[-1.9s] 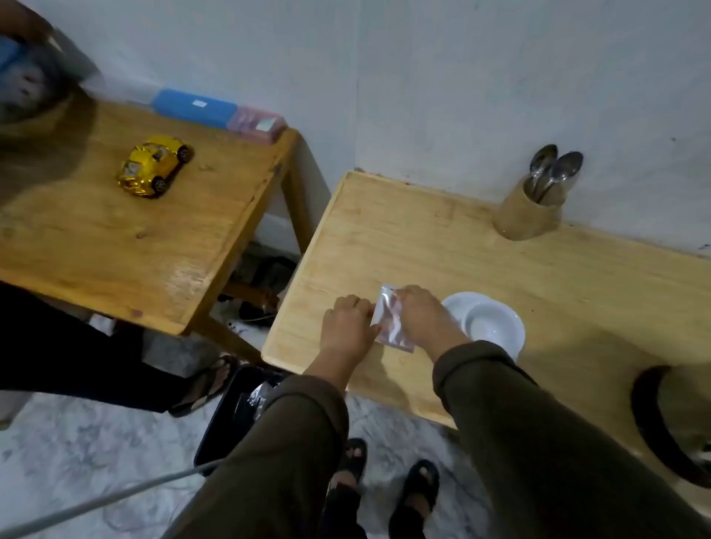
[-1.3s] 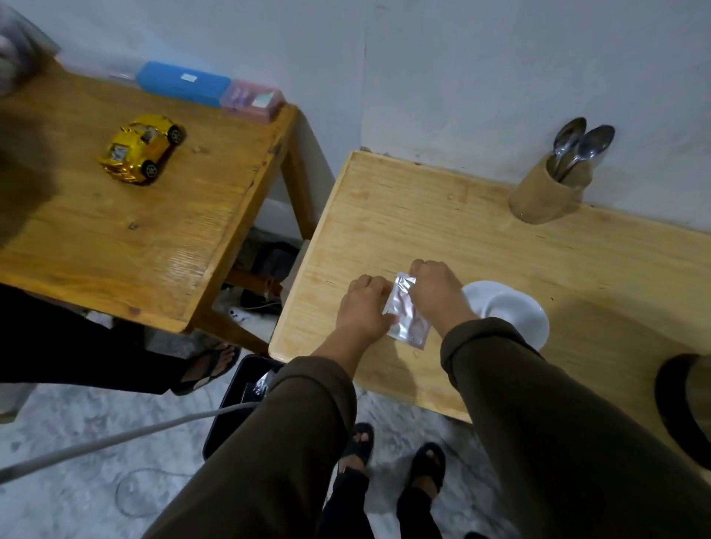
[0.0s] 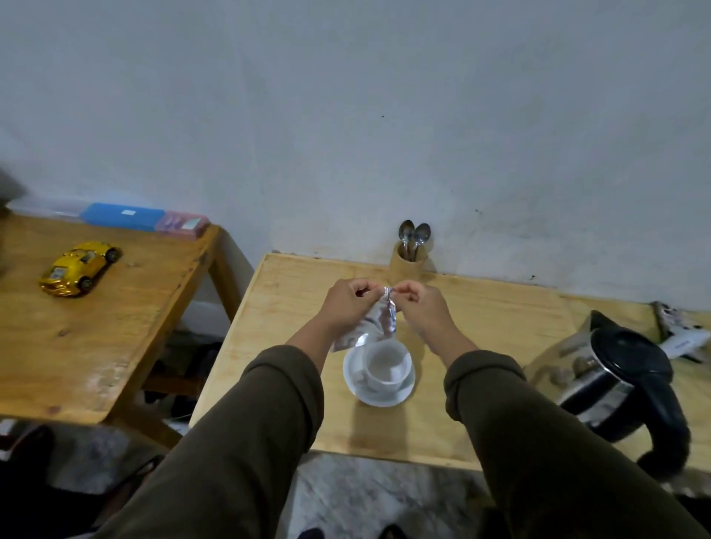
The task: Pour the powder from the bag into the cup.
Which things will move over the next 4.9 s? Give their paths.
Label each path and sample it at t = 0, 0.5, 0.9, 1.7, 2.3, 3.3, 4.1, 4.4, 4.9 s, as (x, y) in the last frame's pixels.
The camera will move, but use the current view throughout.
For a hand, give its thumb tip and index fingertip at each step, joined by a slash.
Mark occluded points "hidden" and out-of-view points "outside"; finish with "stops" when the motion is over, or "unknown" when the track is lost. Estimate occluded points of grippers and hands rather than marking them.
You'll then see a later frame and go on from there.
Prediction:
silver foil sachet: (373, 321) (378, 331) (370, 337) (365, 333) (378, 350) (388, 346) (389, 348) (391, 346) (395, 345)
left hand: (382, 288)/(385, 293) (388, 298)/(391, 309) (374, 303)/(378, 317) (363, 309)/(371, 318) (374, 331)/(381, 341) (369, 314)/(373, 335) (380, 306)/(383, 332) (388, 310)/(381, 330) (391, 311)/(384, 333)
right hand: (390, 296)/(388, 292) (394, 297)/(392, 298) (384, 302)/(381, 304) (387, 333)/(384, 337) (402, 359)/(399, 365) (402, 353)/(410, 367) (393, 352)/(400, 358) (395, 349)/(403, 361) (404, 350)/(404, 356)

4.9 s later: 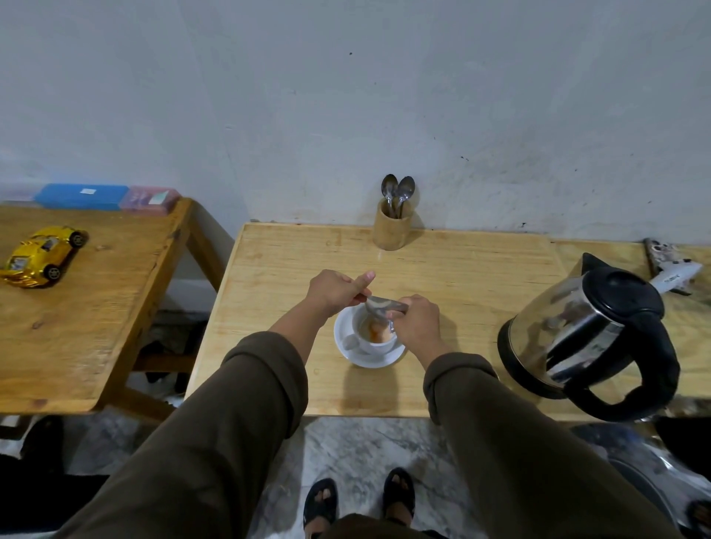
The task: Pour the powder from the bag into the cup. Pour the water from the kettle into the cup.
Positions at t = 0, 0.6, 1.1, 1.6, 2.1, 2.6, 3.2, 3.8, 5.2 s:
silver foil sachet: (384, 307) (375, 311) (351, 310) (302, 347) (303, 341) (300, 348) stops
steel electric kettle with black handle: (590, 332) (590, 332) (590, 332) (590, 332) (590, 332) (590, 332) (562, 319) (529, 303) (458, 309)
left hand: (376, 273)/(371, 295) (366, 306)/(350, 306) (330, 326)/(321, 324) (284, 363)/(284, 350) (308, 355)/(299, 336) (383, 384)/(359, 357) (384, 378)/(360, 360) (359, 346)/(342, 361) (350, 342)/(349, 349)
right hand: (393, 310)/(394, 316) (382, 322)/(384, 316) (365, 313)/(362, 300) (313, 348)/(314, 335) (332, 321)/(330, 315) (468, 355)/(463, 334) (627, 382)/(667, 343) (627, 339)/(624, 323) (462, 274)/(455, 264)

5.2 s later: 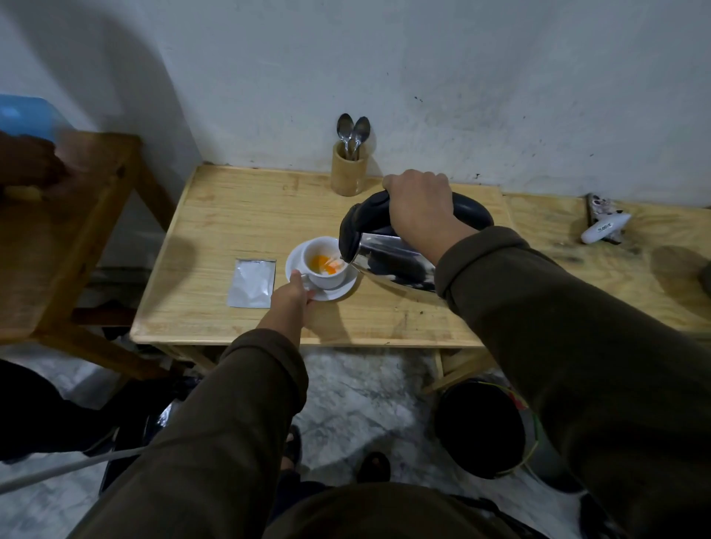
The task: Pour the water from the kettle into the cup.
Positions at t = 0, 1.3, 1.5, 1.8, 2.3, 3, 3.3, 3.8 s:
steel electric kettle with black handle: (405, 247) (407, 242) (407, 242) (408, 243) (416, 254) (502, 254) stops
left hand: (300, 275)/(300, 285) (299, 272)/(305, 284) (298, 272)/(305, 284) (297, 273)/(304, 285) (303, 282)/(301, 288) (330, 299)/(325, 304) (325, 295)/(319, 302) (323, 292)/(317, 302)
right hand: (398, 196)/(394, 188) (401, 191)/(397, 183) (401, 191)/(397, 183) (402, 192)/(398, 185) (441, 207)/(430, 196) (565, 277)/(569, 265) (570, 289)/(577, 278) (553, 291)/(565, 285)

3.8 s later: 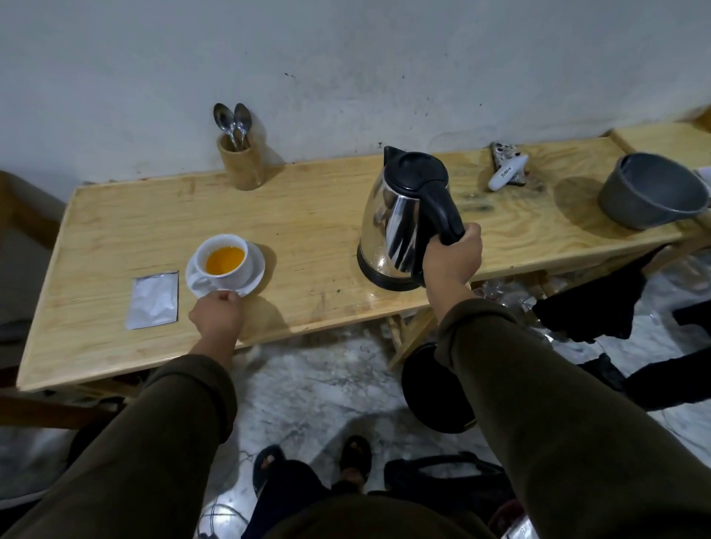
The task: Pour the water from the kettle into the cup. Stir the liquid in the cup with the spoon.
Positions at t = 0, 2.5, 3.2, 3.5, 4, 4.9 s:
metal spoon: (229, 130) (223, 139) (207, 98) (191, 113) (189, 233) (197, 250)
left hand: (226, 292)/(226, 304) (194, 275)/(200, 278) (193, 274)/(200, 279) (194, 271)/(202, 279) (201, 272)/(209, 279) (201, 269)/(202, 279)
right hand: (438, 241)/(446, 232) (224, 131)/(234, 138) (209, 100)/(210, 97) (204, 125)/(200, 123) (190, 236)/(191, 237) (199, 244)/(204, 247)

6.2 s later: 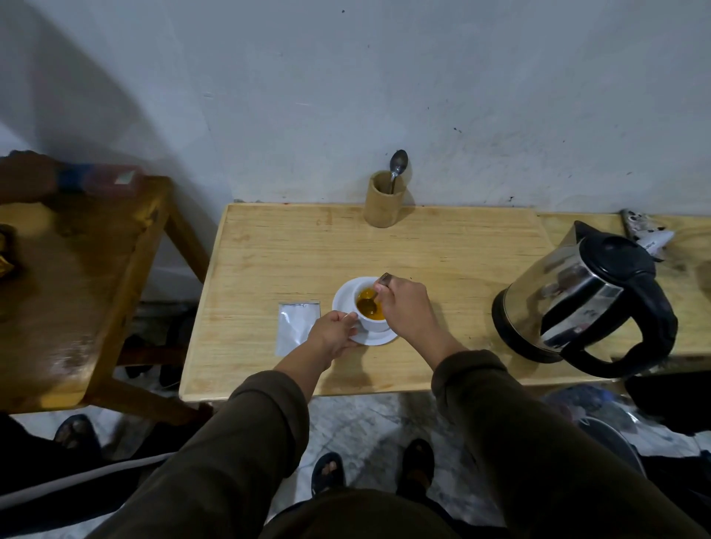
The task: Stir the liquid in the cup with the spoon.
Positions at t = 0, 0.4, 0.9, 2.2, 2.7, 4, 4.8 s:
metal spoon: (377, 293) (382, 290) (382, 290) (380, 294) (389, 309) (436, 329) (434, 323)
left hand: (355, 310)/(357, 319) (355, 309)/(358, 318) (356, 310)/(357, 319) (355, 312)/(357, 321) (355, 310)/(356, 321) (352, 316)/(349, 313) (345, 318)/(332, 311)
right hand: (381, 281)/(378, 289) (388, 281)/(382, 282) (388, 279)/(382, 281) (386, 287)/(378, 286) (392, 308)/(386, 311) (439, 346)/(436, 342) (441, 327)/(434, 326)

